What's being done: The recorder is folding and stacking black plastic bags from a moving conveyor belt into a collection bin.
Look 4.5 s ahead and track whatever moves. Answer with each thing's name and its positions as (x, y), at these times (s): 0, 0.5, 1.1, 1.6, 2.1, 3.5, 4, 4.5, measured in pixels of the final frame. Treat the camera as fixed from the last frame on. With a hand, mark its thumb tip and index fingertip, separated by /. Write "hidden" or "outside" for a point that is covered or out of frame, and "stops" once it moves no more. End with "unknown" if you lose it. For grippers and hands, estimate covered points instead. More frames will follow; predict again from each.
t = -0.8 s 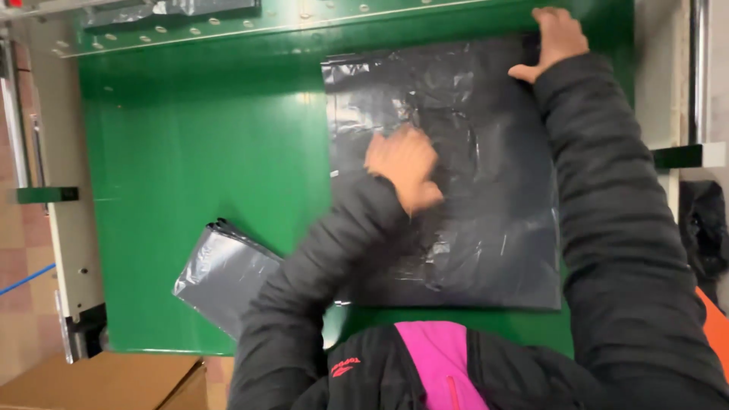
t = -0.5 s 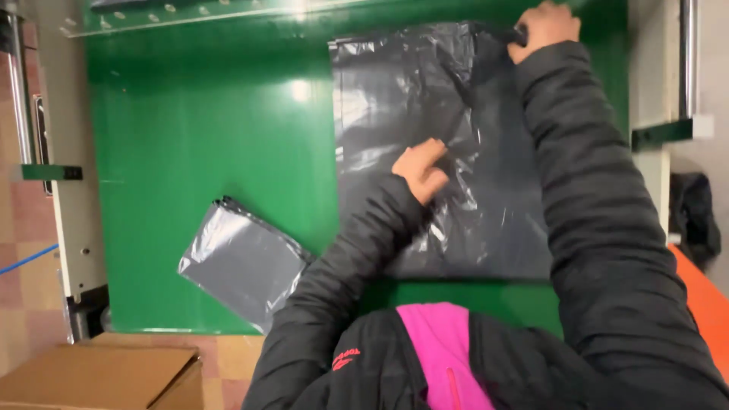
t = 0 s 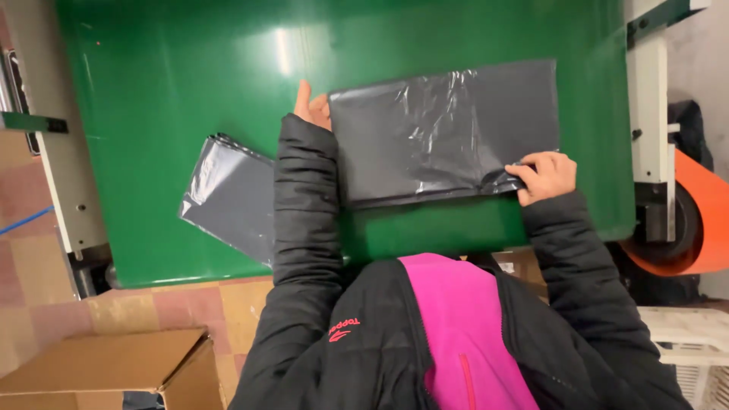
black plastic bag: (444, 133) (450, 141) (495, 157) (504, 193) (286, 117) outside outside outside
left hand: (304, 87)/(340, 88) (413, 216)/(417, 206) (449, 135)/(433, 131) (420, 171)/(417, 165) (255, 101)/(235, 93) (499, 348)/(523, 350) (455, 312)/(470, 305) (370, 282)/(370, 273)
right hand: (522, 186)/(510, 170) (425, 219)/(419, 189) (514, 206)/(513, 208) (493, 190)/(503, 175) (350, 143)/(358, 121) outside outside (528, 304)/(546, 299)

